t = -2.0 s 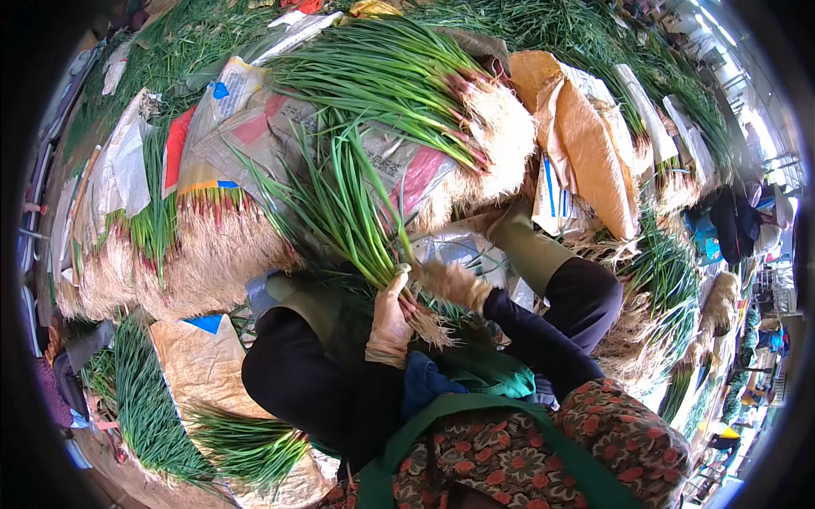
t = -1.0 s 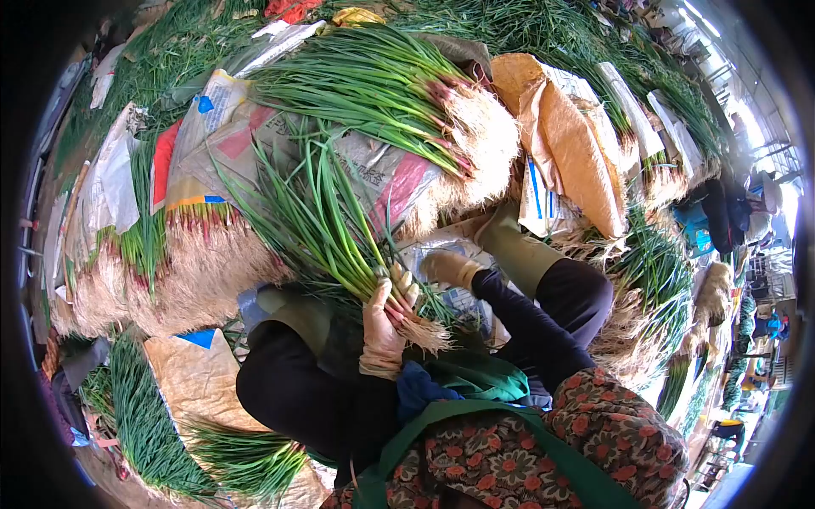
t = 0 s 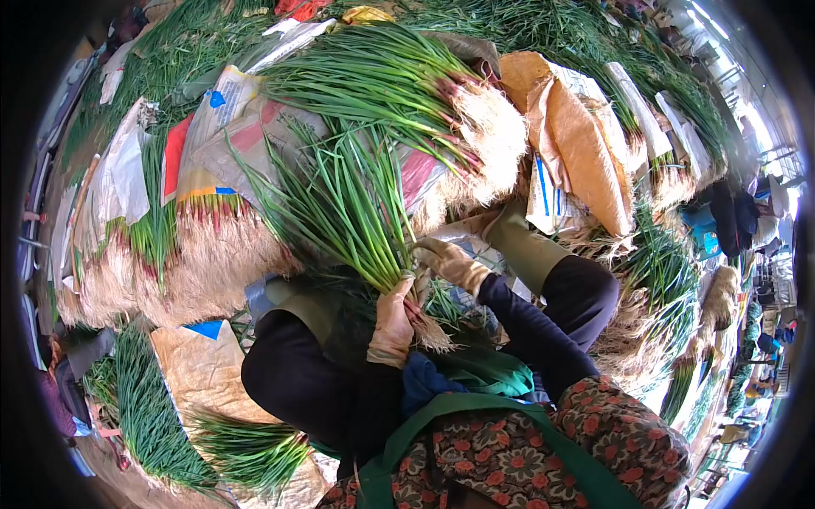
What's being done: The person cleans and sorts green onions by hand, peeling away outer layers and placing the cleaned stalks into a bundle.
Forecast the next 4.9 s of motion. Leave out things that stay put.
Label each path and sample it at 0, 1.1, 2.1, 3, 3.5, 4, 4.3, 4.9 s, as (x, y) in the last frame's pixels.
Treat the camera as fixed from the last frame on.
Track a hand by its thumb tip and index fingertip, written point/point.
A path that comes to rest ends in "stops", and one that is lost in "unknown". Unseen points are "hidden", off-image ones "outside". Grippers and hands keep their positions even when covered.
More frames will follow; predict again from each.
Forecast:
bundle of green onions: (364, 242) (358, 240) (341, 246) (358, 241) (359, 235) (368, 240) (352, 237) (353, 247)
single green onion: hidden hidden hidden hidden (425, 144) (413, 220) hidden hidden
left hand: (405, 275)/(414, 284) (381, 275)/(395, 270) (369, 270)/(379, 260) (404, 279)/(411, 288) (400, 268)/(413, 274) (405, 269)/(418, 272) (389, 277)/(406, 272) (399, 272)/(410, 270)
right hand: (417, 258)/(414, 252) (411, 309)/(409, 309) (463, 204)/(463, 195) (412, 258)/(417, 256) (460, 188)/(460, 178) (431, 263)/(427, 257) (427, 271)/(428, 269) (425, 248)/(424, 246)

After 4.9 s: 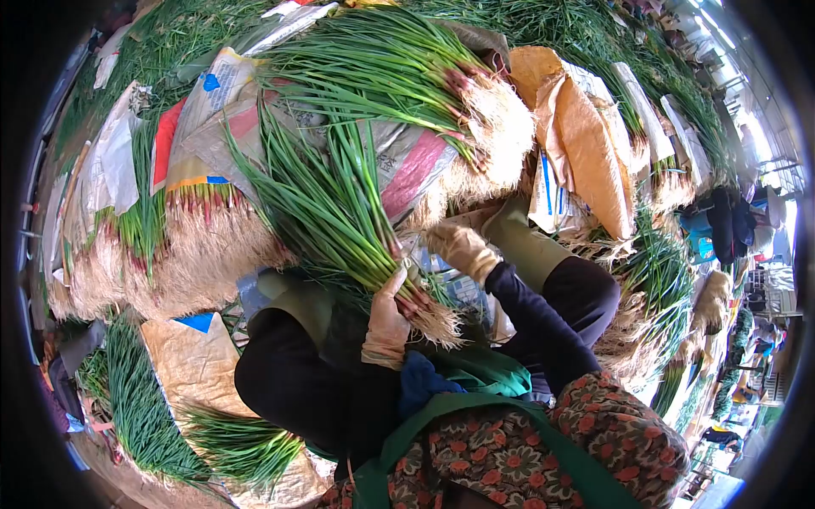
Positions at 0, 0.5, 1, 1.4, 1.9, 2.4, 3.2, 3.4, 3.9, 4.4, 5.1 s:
bundle of green onions: (353, 244) (350, 242) (332, 253) (354, 237) (359, 243) (361, 244) (349, 229) (345, 236) (358, 233) (350, 228) (343, 233)
few green onions: (371, 201) (381, 204) (381, 204) (367, 218) hidden hidden hidden hidden hidden hidden hidden
single green onion: hidden hidden hidden hidden hidden hidden (399, 130) (376, 190) hidden hidden hidden
small bunch of green onions: hidden hidden hidden hidden hidden hidden hidden hidden hidden (430, 141) (408, 161)
left hand: (401, 272)/(412, 270) (396, 273)/(408, 262) (372, 272)/(377, 267) (393, 268)/(397, 273) (397, 275)/(405, 281) (403, 282)/(409, 286) (390, 269)/(401, 255) (395, 269)/(409, 265) (394, 272)/(408, 277) (388, 270)/(401, 260) (382, 270)/(403, 255)
right hand: (427, 246)/(426, 244) (667, 265)/(663, 261) (436, 249)/(432, 231) (415, 318)/(412, 305) (406, 260)/(412, 259) (406, 247)/(408, 241) (444, 167)/(456, 159) (428, 255)/(429, 247) (404, 249)/(406, 247) (453, 196)/(451, 185) (412, 202)/(424, 199)

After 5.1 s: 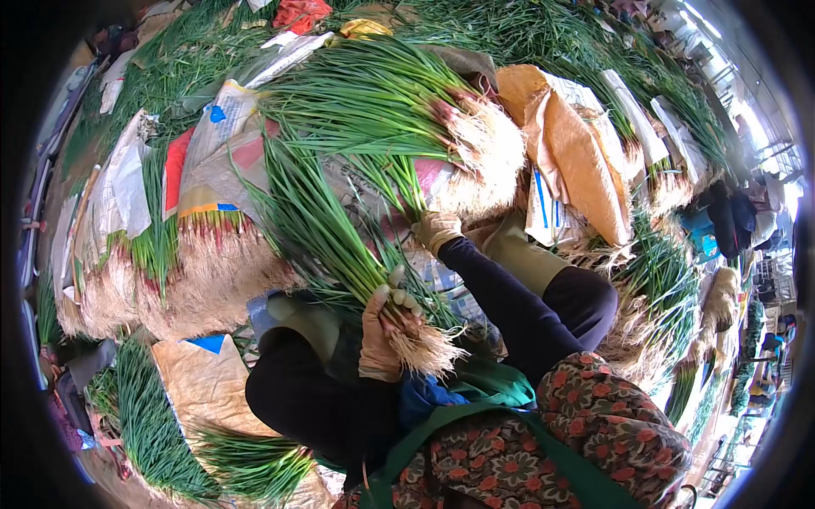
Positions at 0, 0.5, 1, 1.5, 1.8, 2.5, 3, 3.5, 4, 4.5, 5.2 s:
bundle of green onions: (345, 255) (346, 258) (349, 256) (353, 257) (355, 258) (360, 254) (366, 259) (360, 257) (360, 254) (328, 264) (315, 255)
small bunch of green onions: (402, 186) (411, 195) (411, 195) (411, 195) (415, 191) (421, 188) (397, 229) (387, 233) (390, 231) hidden hidden
left hand: (382, 287)/(402, 273) (381, 283)/(394, 262) (388, 286)/(401, 277) (374, 292)/(400, 292) (389, 288)/(411, 278) (397, 288)/(412, 288) (399, 289)/(414, 282) (375, 292)/(407, 292) (372, 293)/(410, 288) (343, 317)/(366, 308) (360, 291)/(379, 276)
right hand: (410, 224)/(421, 220) (465, 337)/(460, 335) (413, 293)/(414, 283) (401, 277)/(404, 274) (425, 242)/(429, 232) (429, 241)/(444, 236) (445, 314)/(437, 308) (440, 313)/(439, 307) (406, 269)/(397, 277) (449, 294)/(453, 288) (426, 182)/(433, 172)

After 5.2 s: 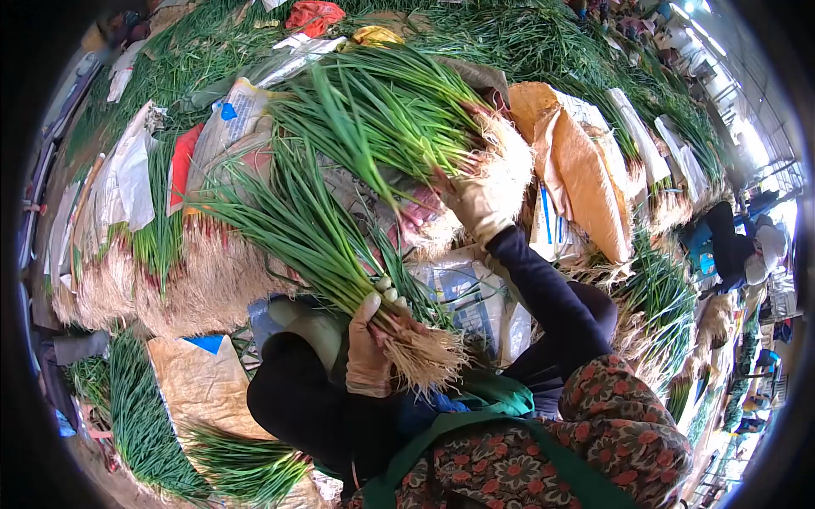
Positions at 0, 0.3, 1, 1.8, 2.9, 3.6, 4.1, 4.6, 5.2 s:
bundle of green onions: (329, 261) (343, 269) (336, 285) (332, 278) (336, 277) (332, 277) (334, 273) (336, 272) (338, 267)
handful of green onions: (388, 140) (356, 218) (363, 225) hidden hidden hidden hidden hidden hidden
left hand: (373, 298)/(391, 285) (382, 296)/(399, 286) (380, 313)/(391, 305) (364, 309)/(388, 297) (376, 310)/(391, 304) (370, 307)/(392, 293) (377, 309)/(393, 300) (374, 303)/(392, 288) (370, 303)/(387, 285)
right hand: (438, 194)/(446, 184) (427, 312)/(415, 289) (393, 263)/(390, 284) (421, 204)/(417, 196) (375, 273)/(377, 276) (410, 286)/(409, 275) (379, 279)/(382, 279) (414, 244)/(413, 237) (458, 238)/(463, 236)

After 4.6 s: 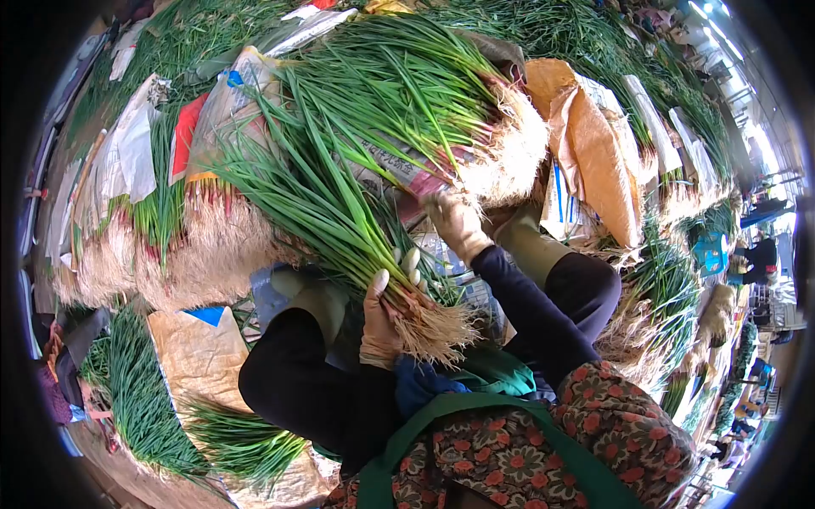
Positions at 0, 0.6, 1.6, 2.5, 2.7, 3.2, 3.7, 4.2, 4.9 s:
bundle of green onions: (344, 239) (346, 233) (355, 235) (355, 233) (347, 233) (360, 233) (365, 233) (353, 232) (361, 235)
left hand: (383, 272)/(402, 257) (379, 272)/(398, 254) (365, 283)/(391, 259) (373, 273)/(400, 252) (370, 274)/(406, 251) (389, 270)/(411, 262) (398, 271)/(417, 269) (372, 270)/(398, 250) (393, 271)/(413, 262)
right hand: (426, 214)/(424, 206) (470, 210)/(475, 209) (399, 213)/(376, 231) (433, 172)/(439, 150) (452, 168)/(448, 161) (425, 253)/(428, 257) (422, 239)/(416, 238) (465, 270)/(468, 267) (441, 286)/(432, 280)

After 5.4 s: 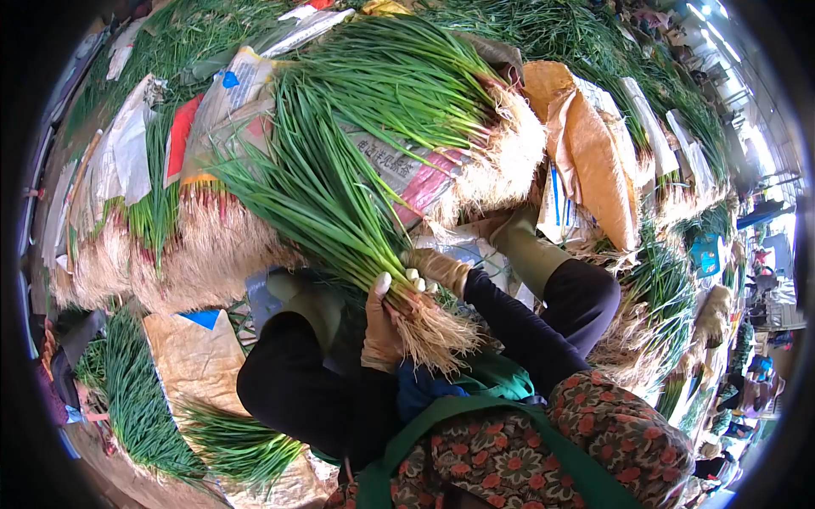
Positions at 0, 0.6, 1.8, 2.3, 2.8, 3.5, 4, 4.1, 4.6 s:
right hand: (398, 250)/(397, 259) (405, 236)/(399, 260) (418, 229)/(424, 226) (410, 250)/(409, 251) (439, 234)/(441, 226) (419, 241)/(413, 239) (408, 241)/(407, 247) (419, 237)/(410, 248) (411, 272)/(418, 265)

